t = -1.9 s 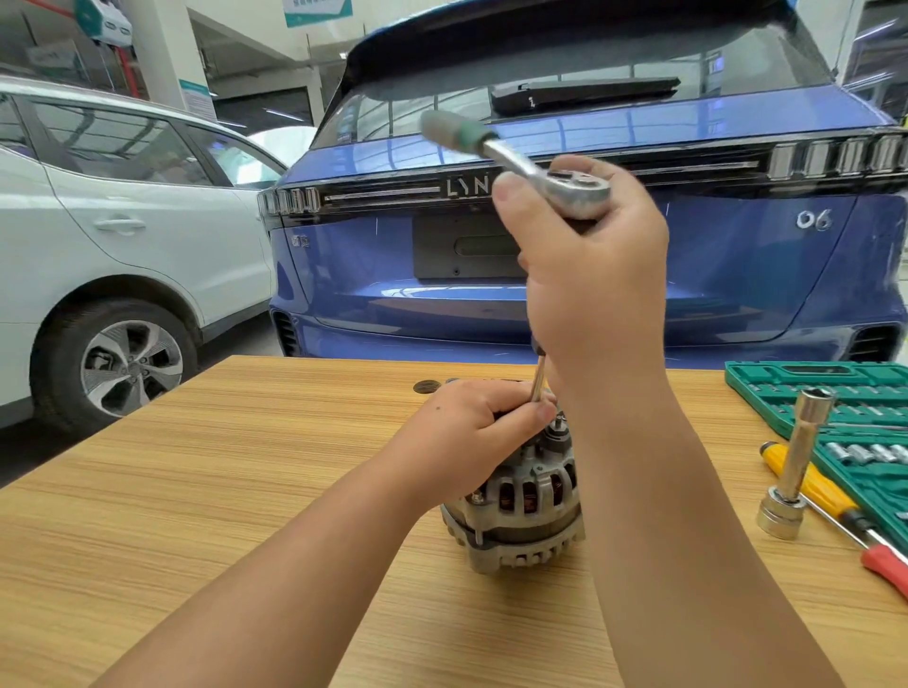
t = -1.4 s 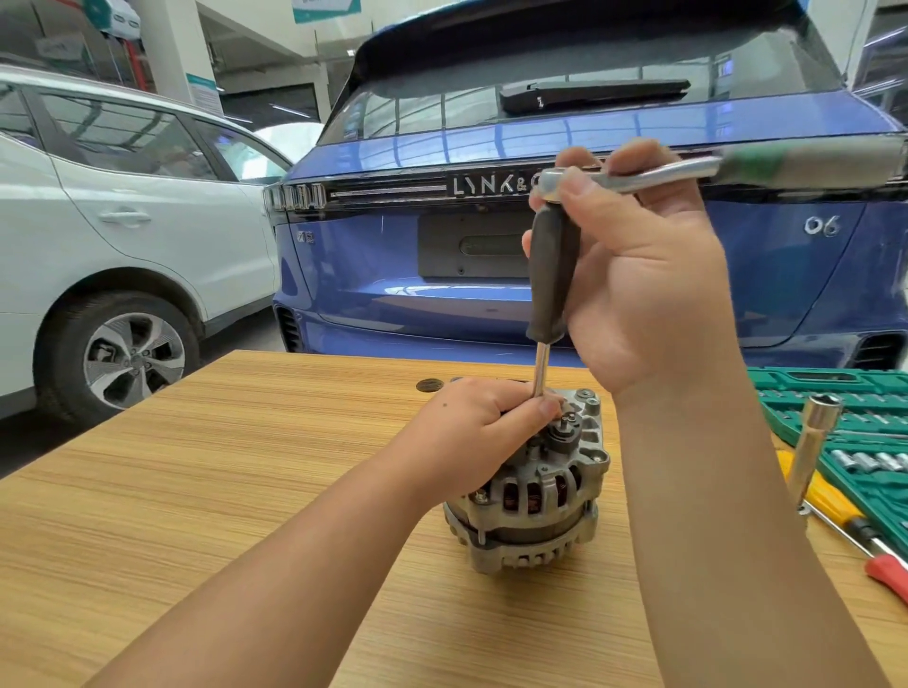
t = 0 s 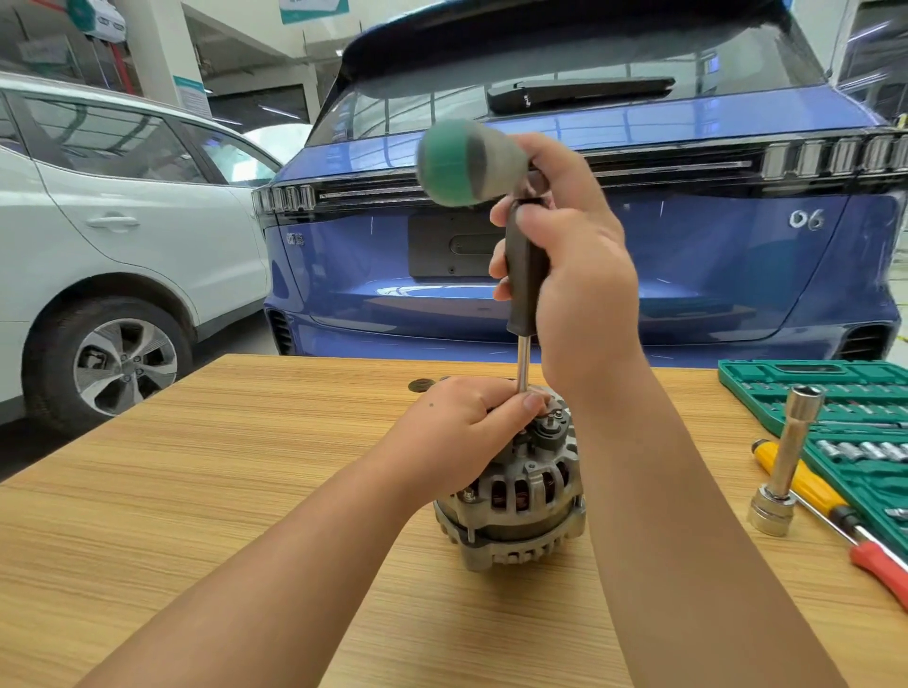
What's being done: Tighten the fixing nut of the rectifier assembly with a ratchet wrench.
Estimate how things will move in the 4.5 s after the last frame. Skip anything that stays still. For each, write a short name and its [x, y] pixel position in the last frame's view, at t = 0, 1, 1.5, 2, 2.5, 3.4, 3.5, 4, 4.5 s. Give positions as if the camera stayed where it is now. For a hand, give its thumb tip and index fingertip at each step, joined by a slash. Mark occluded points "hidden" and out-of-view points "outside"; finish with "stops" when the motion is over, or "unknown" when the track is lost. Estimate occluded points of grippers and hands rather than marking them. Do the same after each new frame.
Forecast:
ratchet wrench with green and grey handle: [482, 162] [469, 163] [455, 179] [661, 174] [558, 185] [691, 173] [645, 181] [671, 207] [718, 235]
black-handled socket driver: [524, 298] [531, 352] [528, 304] [539, 302] [531, 305] [529, 318] [518, 323] [527, 315] [559, 314]
small steel socket: hidden hidden hidden hidden hidden hidden hidden [521, 411] [530, 436]
left hand: [536, 391]/[541, 441] [538, 391]/[536, 438] [537, 391]/[544, 423] [534, 391]/[547, 409] [536, 392]/[543, 416] [540, 395]/[532, 424] [537, 396]/[535, 438] [513, 347]/[552, 381] [519, 367]/[527, 353]
right hand: [521, 213]/[494, 150] [512, 217]/[504, 152] [533, 173]/[504, 140] [535, 198]/[549, 159] [551, 178]/[502, 146] [505, 207]/[520, 172] [490, 210]/[503, 179] [502, 215]/[520, 176] [524, 177]/[539, 111]

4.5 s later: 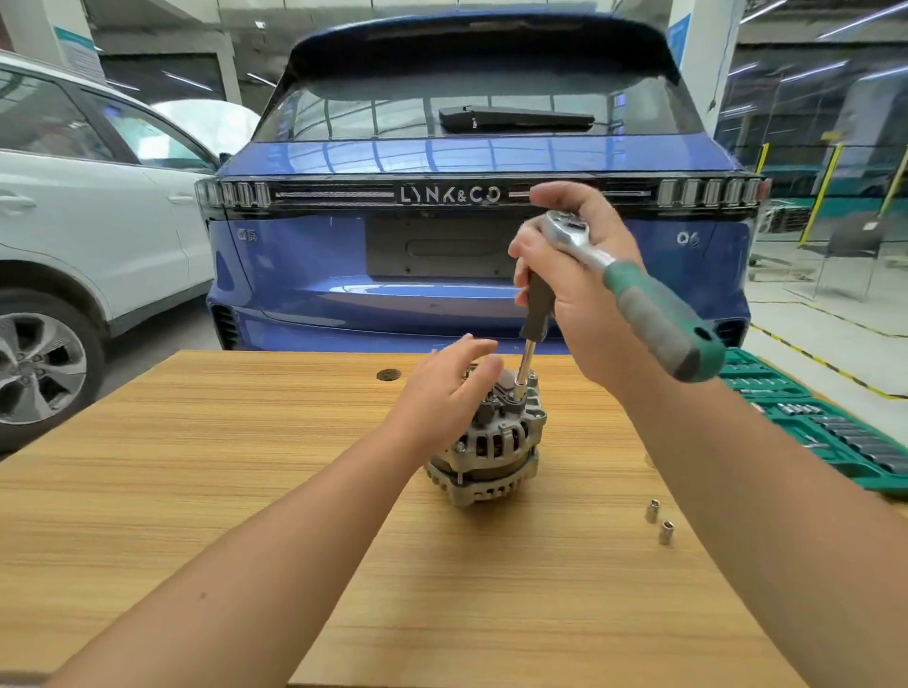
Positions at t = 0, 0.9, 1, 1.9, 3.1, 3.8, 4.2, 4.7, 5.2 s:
ratchet wrench with green and grey handle: [621, 278] [737, 600] [772, 615] [887, 541] hidden hidden [759, 551] stops
black-handled socket driver: [536, 319] [567, 463] [585, 464] [634, 441] [678, 473] [727, 470] [716, 461] [732, 472] [711, 553]
left hand: [498, 353]/[497, 344] [600, 478]/[597, 489] [619, 480]/[615, 485] [656, 462]/[658, 474] [704, 494]/[720, 471] [685, 501]/[673, 525] [690, 482]/[666, 513] [660, 545]/[646, 551] [701, 570]/[679, 554]
right hand: [516, 236]/[527, 200] [637, 451]/[596, 464] [643, 444]/[612, 466] [774, 437]/[737, 405] [688, 422]/[663, 437] [779, 421]/[746, 435] [765, 419]/[740, 429] [724, 432]/[719, 443] [670, 508]/[703, 513]

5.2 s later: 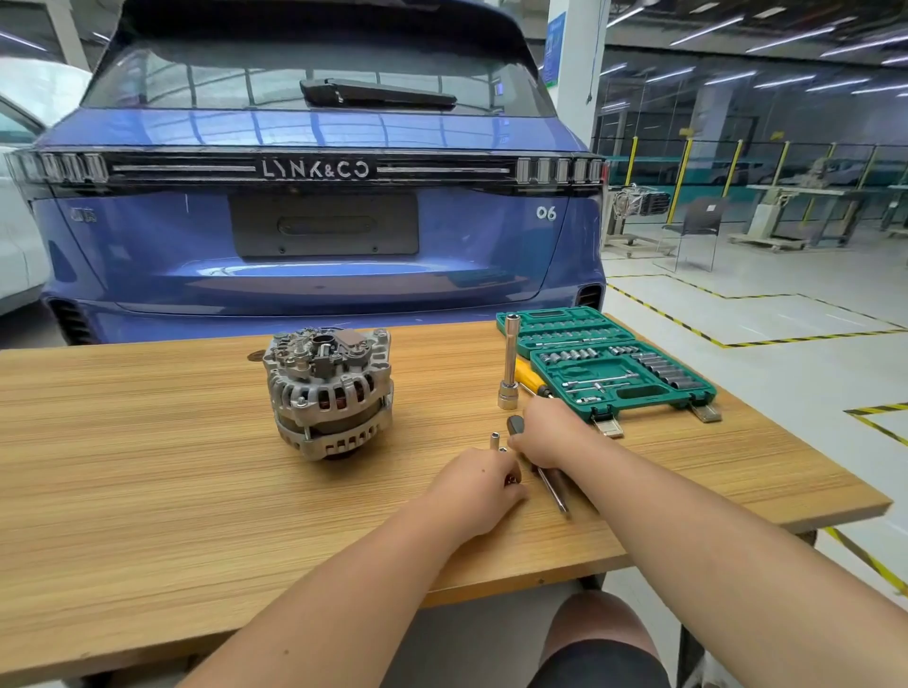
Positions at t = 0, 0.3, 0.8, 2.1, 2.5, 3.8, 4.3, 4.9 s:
silver alternator: [329, 392] [329, 392] [329, 392] [343, 399] [343, 403] [356, 415] [356, 417] [360, 433]
left hand: [525, 482]/[513, 474] [524, 485]/[512, 462] [381, 423]/[385, 438] [310, 373]/[316, 390] [295, 381]/[310, 402] unknown
right hand: [510, 438]/[531, 437] [506, 432]/[532, 435] [400, 348]/[404, 353] [374, 362]/[374, 394] [380, 375]/[377, 399] unknown

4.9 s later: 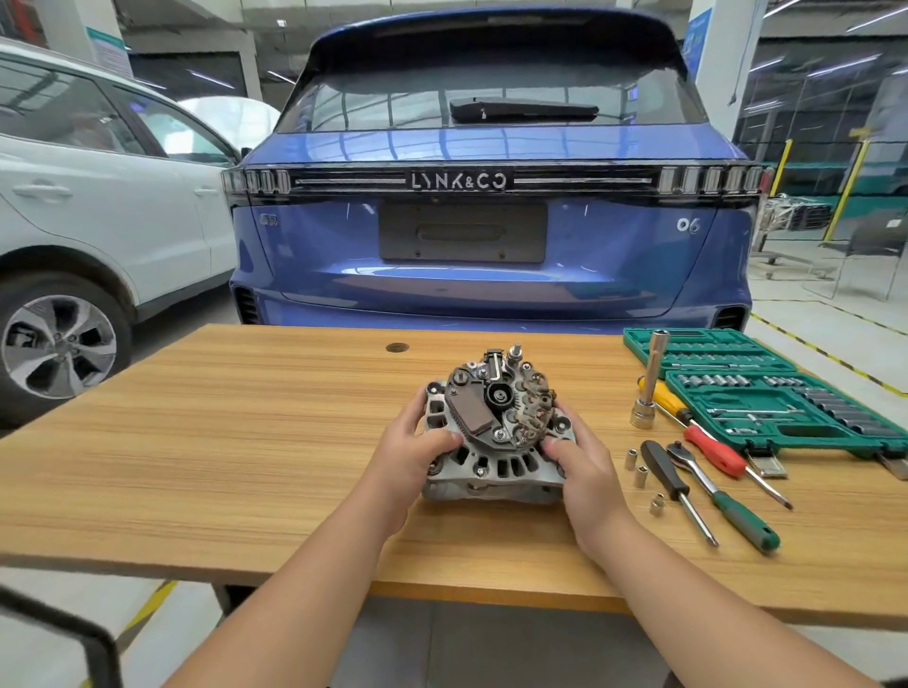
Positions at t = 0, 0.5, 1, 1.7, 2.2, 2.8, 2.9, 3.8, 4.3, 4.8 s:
silver alternator: [494, 428] [490, 433] [489, 423] [490, 424] [491, 424] [489, 422] [487, 423] [488, 423] [498, 416] [484, 404]
left hand: [460, 443]/[447, 385] [455, 449]/[443, 388] [460, 441]/[435, 382] [467, 449]/[433, 389] [450, 420]/[435, 384] [431, 419]/[431, 394] [431, 419]/[430, 394] [442, 401]/[438, 398] [476, 414]/[446, 414] [531, 453]/[478, 430]
right hand: [541, 442]/[539, 395] [534, 450]/[542, 398] [533, 434]/[536, 386] [540, 429]/[533, 397] [555, 423]/[538, 411] [595, 428]/[547, 425] [596, 427]/[547, 427] [556, 428]/[532, 430] [586, 390]/[591, 387] [508, 394]/[529, 363]

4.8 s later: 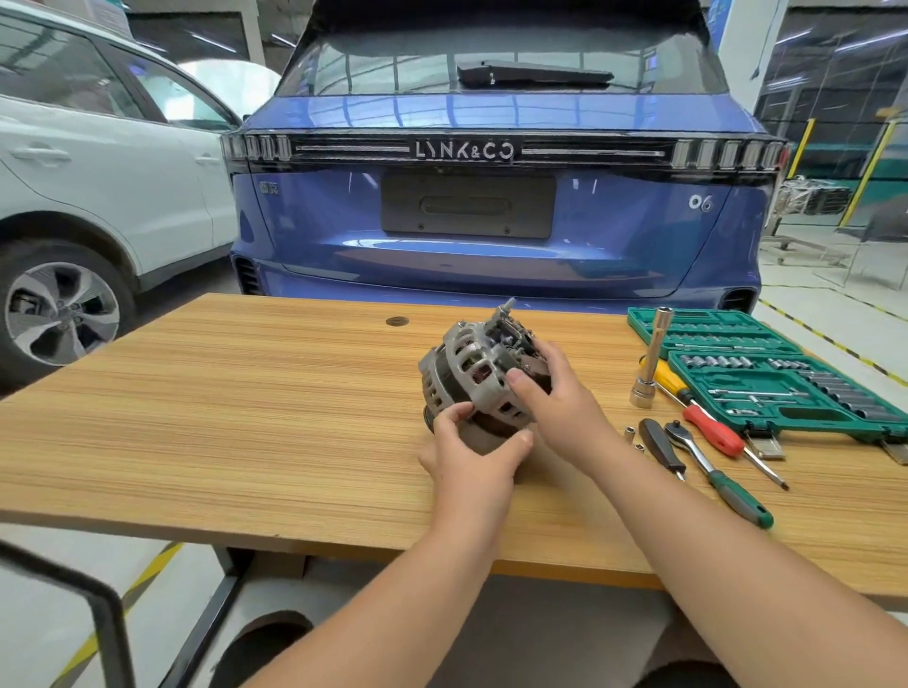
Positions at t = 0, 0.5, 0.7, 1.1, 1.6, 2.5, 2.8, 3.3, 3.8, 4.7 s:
silver alternator: [482, 379] [474, 388] [473, 390] [485, 387] [502, 388] [510, 372] [508, 367] stops
left hand: [527, 426]/[474, 403] [420, 361]/[423, 359] [416, 354]/[439, 354] [419, 372]/[434, 389] [444, 366]/[445, 352] [506, 311]/[507, 313] [509, 293]/[505, 309] [508, 293]/[513, 329] [493, 298]/[510, 334] [491, 354]/[481, 329]
right hand: [505, 367]/[528, 337] [476, 357]/[513, 322] [488, 361]/[511, 330] [524, 359]/[514, 316] [536, 337]/[529, 316] [527, 320]/[520, 318] [524, 308]/[521, 316] [518, 308]/[513, 324] [531, 305]/[522, 323] [523, 353]/[540, 323]

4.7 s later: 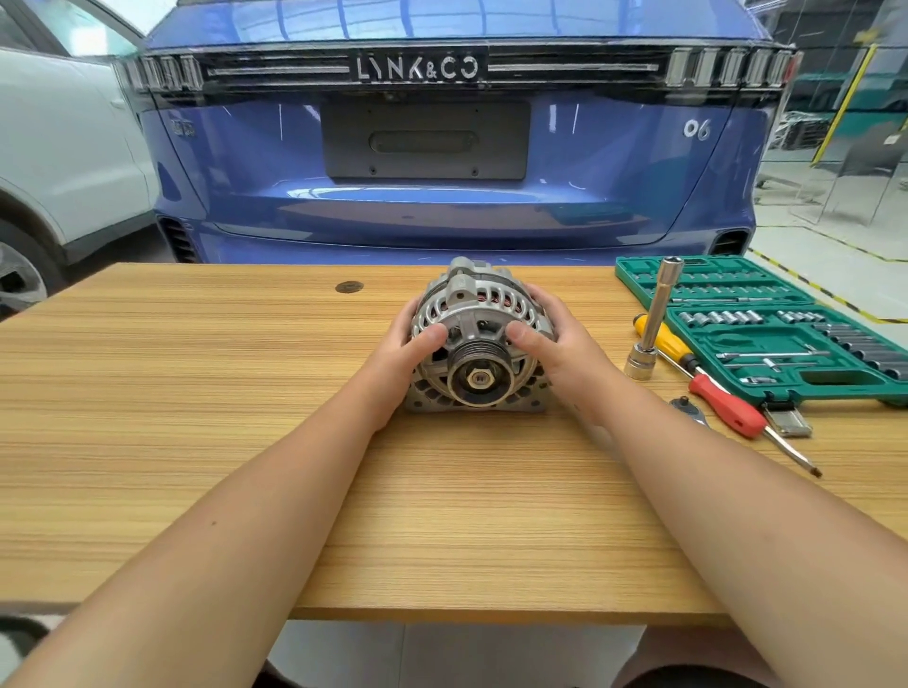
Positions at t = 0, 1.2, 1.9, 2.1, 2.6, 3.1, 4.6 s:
silver alternator: [480, 340] [458, 377] [455, 374] [460, 374] [482, 359] [479, 335] [481, 352]
left hand: [454, 330]/[443, 295] [351, 360]/[379, 401] [421, 356]/[397, 333] [428, 360]/[399, 337] [449, 309]/[434, 357] [438, 280]/[420, 316] [438, 292]/[455, 349]
right hand: [496, 327]/[517, 284] [495, 321]/[471, 288] [506, 321]/[516, 289] [511, 322]/[520, 294] [523, 282]/[510, 315] [526, 251]/[513, 278] [494, 260]/[498, 302]

